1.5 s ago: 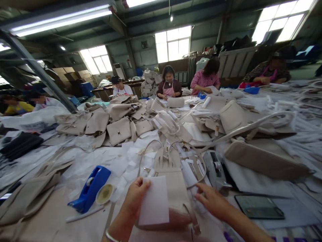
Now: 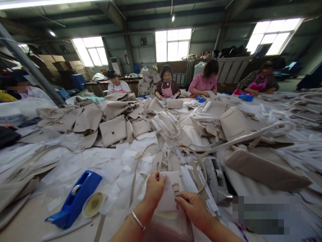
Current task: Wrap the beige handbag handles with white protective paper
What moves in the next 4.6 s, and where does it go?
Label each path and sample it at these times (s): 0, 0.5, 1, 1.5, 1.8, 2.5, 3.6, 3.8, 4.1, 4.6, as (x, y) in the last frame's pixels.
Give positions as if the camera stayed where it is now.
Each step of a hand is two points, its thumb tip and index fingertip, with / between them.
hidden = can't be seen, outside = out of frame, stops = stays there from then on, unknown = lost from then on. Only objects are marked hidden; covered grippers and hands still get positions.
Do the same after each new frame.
beige handbag with straps: (167, 212) (167, 208) (169, 210) (167, 208) (166, 208) (161, 203) (161, 197) (163, 199) (165, 195) (168, 196)
white protective paper sheet: (169, 191) (175, 191) (177, 186) (177, 190) (177, 193) (181, 195) (185, 194) stops
left hand: (166, 176)/(164, 178) (175, 180)/(174, 182) (178, 175)/(176, 177) (177, 178)/(175, 181) (177, 178)/(179, 180) (181, 180)/(185, 186) (188, 195)/(189, 200) (189, 196)/(190, 205) (187, 193)/(187, 204) (189, 194)/(188, 204)
right hand: (177, 198)/(179, 209) (176, 187)/(174, 190) (180, 178)/(180, 183) (181, 179)/(179, 182) (181, 179)/(179, 181) (190, 176)/(185, 172) (190, 192)/(188, 191) (190, 194)/(189, 193) (223, 179)/(221, 181) (235, 197)/(233, 201)

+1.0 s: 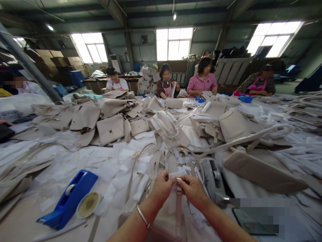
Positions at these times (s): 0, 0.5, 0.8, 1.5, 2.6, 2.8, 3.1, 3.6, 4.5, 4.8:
beige handbag with straps: (165, 212) (164, 210) (162, 210) (158, 205) (158, 199) (159, 201) (162, 196) (164, 197) (158, 203) (157, 203)
white protective paper sheet: (174, 188) (174, 192) (174, 195) (178, 198) (182, 196) (184, 197) (184, 195) (185, 196) hidden hidden
left hand: (175, 177)/(173, 179) (174, 179)/(172, 183) (174, 180)/(176, 181) (178, 182)/(182, 188) (185, 198)/(186, 202) (186, 199)/(187, 207) (184, 196)/(184, 206) (186, 196)/(185, 206) (183, 206)/(188, 208) (182, 204)/(187, 195)
right hand: (178, 180)/(177, 185) (178, 180)/(176, 183) (178, 180)/(176, 183) (188, 177)/(182, 173) (187, 195)/(186, 193) (187, 197)/(186, 195) (221, 181)/(219, 183) (233, 199)/(231, 203) (188, 196)/(191, 206) (189, 196)/(192, 207)

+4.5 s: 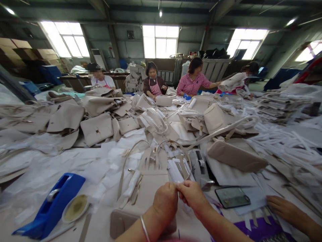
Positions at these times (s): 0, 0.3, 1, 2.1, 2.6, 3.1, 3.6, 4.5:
left hand: (172, 193)/(176, 195) (171, 192)/(175, 183) (176, 185)/(178, 192) (175, 184)/(178, 185) (175, 196)/(177, 202) (175, 201)/(178, 205) (176, 200)/(177, 210) (172, 196)/(170, 207)
right hand: (176, 183)/(179, 191) (176, 184)/(179, 193) (175, 185)/(174, 187) (177, 177)/(181, 185) (180, 189)/(178, 189) (173, 190)/(173, 194) (177, 185)/(177, 190) (212, 179)/(210, 182)

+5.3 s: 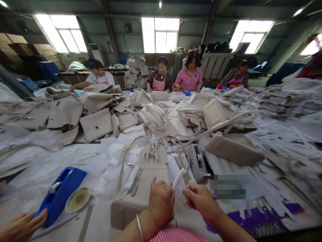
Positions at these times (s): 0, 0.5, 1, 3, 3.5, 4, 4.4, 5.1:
beige handbag with straps: (147, 188) (147, 188) (148, 189) (147, 192) (146, 184) (142, 196) (149, 206) (121, 218)
white protective paper sheet: (179, 179) (180, 182) (177, 181) (162, 184) (162, 184) (162, 184) (162, 184) hidden
left hand: (172, 192)/(172, 197) (171, 193)/(174, 186) (169, 191)/(171, 194) (116, 178)/(114, 177) (115, 178)/(117, 177) (112, 160)/(114, 162) (142, 207)/(142, 211) (112, 225)/(116, 232)
right hand: (183, 190)/(186, 199) (174, 187)/(178, 198) (174, 192)/(173, 197) unknown

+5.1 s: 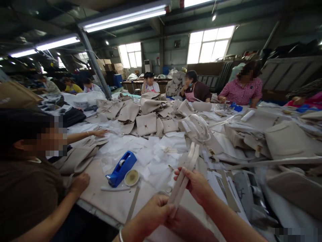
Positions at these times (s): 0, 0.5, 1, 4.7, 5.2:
beige handbag with straps: (184, 205) (180, 195) (180, 192) hidden (180, 186)
left hand: (178, 206)/(178, 214) (173, 193)/(175, 201) (162, 191)/(163, 199) (151, 147)/(152, 141) (158, 178)/(162, 177)
right hand: (182, 169)/(178, 170) (180, 167)/(177, 169) (181, 179)/(180, 181) unknown

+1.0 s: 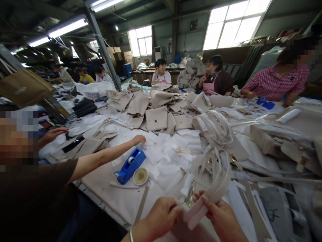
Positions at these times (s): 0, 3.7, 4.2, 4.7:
beige handbag with straps: (201, 212) hidden (202, 205) (194, 218)
left hand: (178, 205)/(179, 215) (162, 146)/(163, 139) (173, 190)/(177, 187) (146, 188)/(141, 176)

